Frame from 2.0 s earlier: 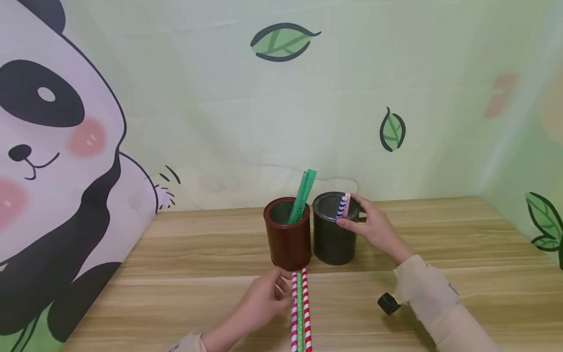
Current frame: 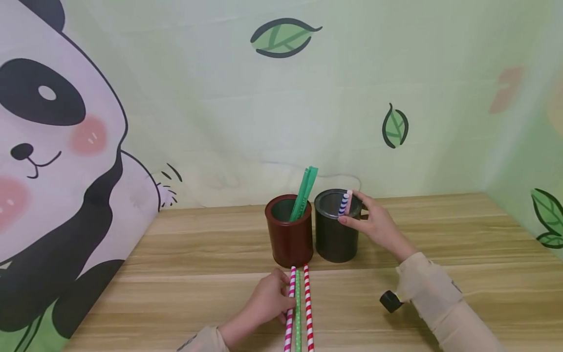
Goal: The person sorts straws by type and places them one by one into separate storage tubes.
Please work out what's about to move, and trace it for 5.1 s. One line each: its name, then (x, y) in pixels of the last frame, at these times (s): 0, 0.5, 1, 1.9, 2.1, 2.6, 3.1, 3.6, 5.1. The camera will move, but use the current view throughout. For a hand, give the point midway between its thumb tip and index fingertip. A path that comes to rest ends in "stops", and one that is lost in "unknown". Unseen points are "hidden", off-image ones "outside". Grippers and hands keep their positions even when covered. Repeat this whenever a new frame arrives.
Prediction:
pink and white striped straw: (290, 312) (289, 308) (291, 294) (304, 209) (307, 195) (317, 176) (328, 186) (334, 191) (342, 205)
left hand: (289, 285) (289, 281) (292, 258) (296, 189) (298, 177) (312, 169) (321, 180) (328, 194) (326, 221)

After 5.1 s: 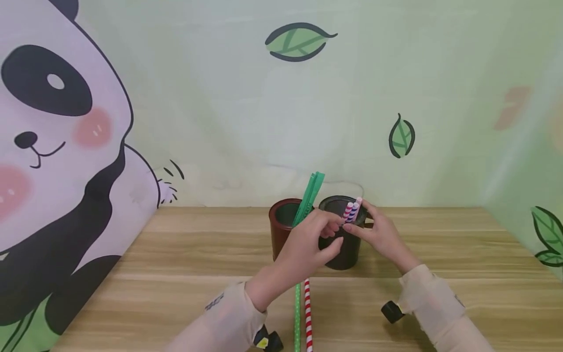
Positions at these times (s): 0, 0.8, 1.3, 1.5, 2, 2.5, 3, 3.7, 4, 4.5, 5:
green polka-dot straw: (297, 320) (297, 320) (297, 320) (297, 320) (300, 318) (292, 317) (291, 316) (294, 302) (299, 286) (309, 239) (315, 191)
left hand: (333, 227) (309, 268) (296, 285) (295, 289) (296, 289) (293, 287) (292, 286) (296, 265) (299, 251) (305, 217) (307, 175)

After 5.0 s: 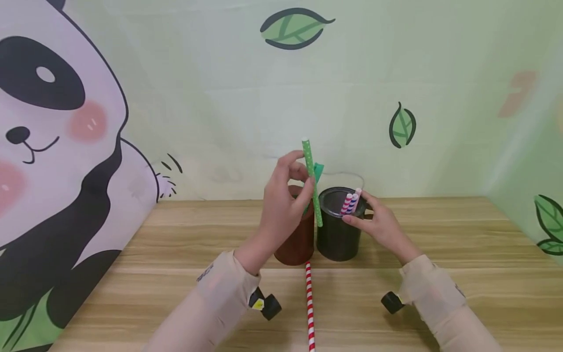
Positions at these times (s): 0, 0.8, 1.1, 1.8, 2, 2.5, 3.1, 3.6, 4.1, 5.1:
green polka-dot straw: (313, 184) (328, 175) (335, 184) (346, 203) (346, 206) stops
left hand: (305, 168) (319, 165) (327, 176) (337, 201) (338, 201) (336, 197) (331, 222) (319, 249) (310, 270) (308, 279)

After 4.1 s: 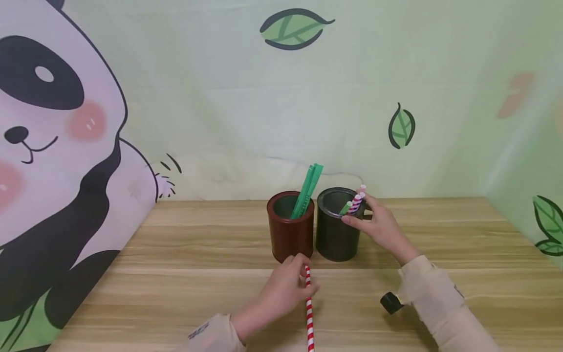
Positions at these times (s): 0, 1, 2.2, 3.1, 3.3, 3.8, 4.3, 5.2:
red and white striped straw: (310, 310) (311, 308) (307, 299) (309, 241) (306, 222) (295, 183) (310, 178) (328, 185)
left hand: (309, 270) (307, 280) (308, 266) (306, 213) (301, 200) (287, 173) (301, 169) (322, 182)

